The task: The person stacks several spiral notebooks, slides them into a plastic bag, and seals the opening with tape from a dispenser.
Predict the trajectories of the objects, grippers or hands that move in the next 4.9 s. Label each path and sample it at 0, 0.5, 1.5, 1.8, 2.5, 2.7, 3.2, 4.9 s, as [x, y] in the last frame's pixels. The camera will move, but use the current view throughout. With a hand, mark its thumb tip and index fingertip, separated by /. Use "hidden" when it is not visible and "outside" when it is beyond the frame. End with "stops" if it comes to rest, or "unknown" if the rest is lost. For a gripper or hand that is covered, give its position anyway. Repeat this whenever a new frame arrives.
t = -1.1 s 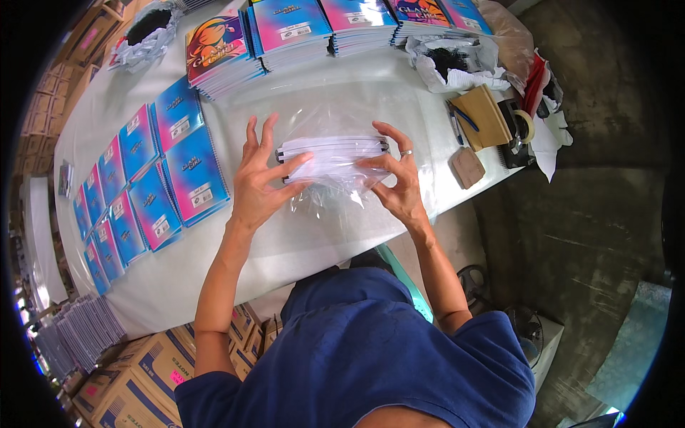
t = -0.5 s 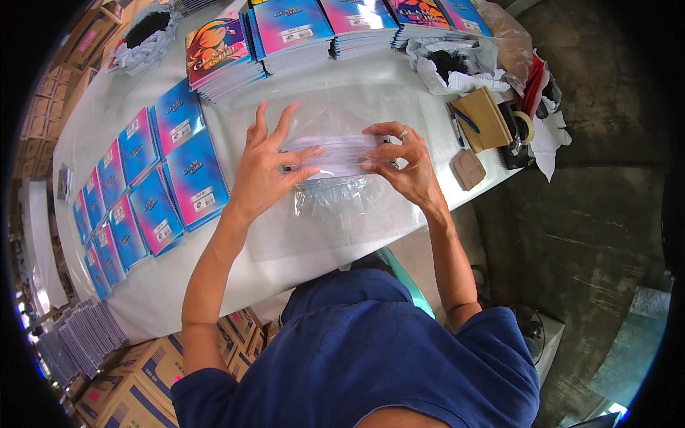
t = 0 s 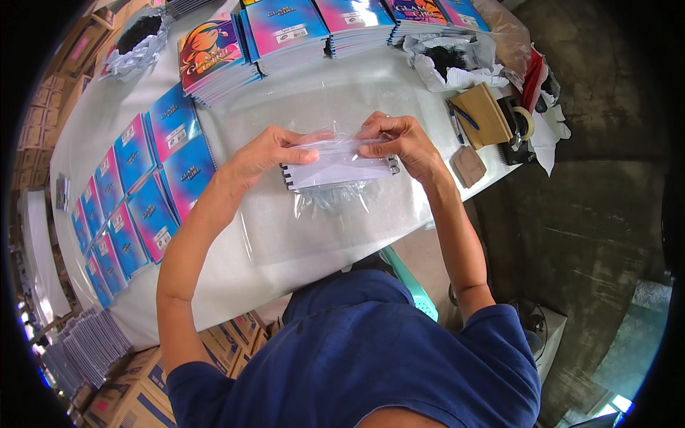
stack of spiral notebooks in a clear plastic bag: [337, 166] [334, 173] [335, 165] [338, 166] [343, 162] [338, 162] [333, 162] [349, 158]
strip of clear tape: hidden hidden hidden hidden [530, 154] [529, 150] [532, 157] [346, 178]
left hand: [315, 162]/[324, 147] [302, 195]/[338, 155] [302, 190]/[315, 137] [286, 191]/[309, 133] [314, 182]/[333, 132] [308, 185]/[322, 131] [303, 187]/[320, 132] [342, 178]/[334, 127]
right hand: [361, 155]/[359, 142] [385, 170]/[350, 157] [492, 156]/[490, 158] [524, 146]/[520, 146] [532, 164]/[534, 163] [538, 163]/[539, 159] [534, 161]/[533, 169] [339, 178]/[342, 192]

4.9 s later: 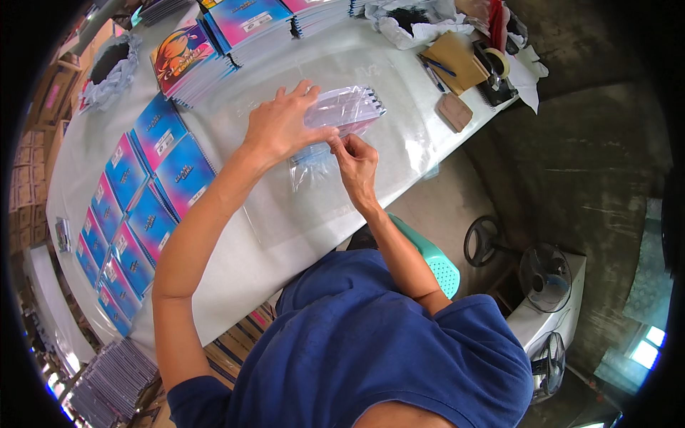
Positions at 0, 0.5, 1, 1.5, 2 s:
stack of spiral notebooks in a clear plastic bag: [335, 116] [333, 116] [328, 107] [316, 136] [288, 139]
left hand: [332, 134]/[314, 90] [331, 137]/[314, 92] [214, 161]/[185, 142] [303, 168]/[261, 111] [286, 189]/[254, 155]
right hand: [329, 136]/[336, 152] [330, 155]/[343, 161] [317, 143]/[288, 134] [363, 158]/[338, 99] [312, 163]/[318, 156]

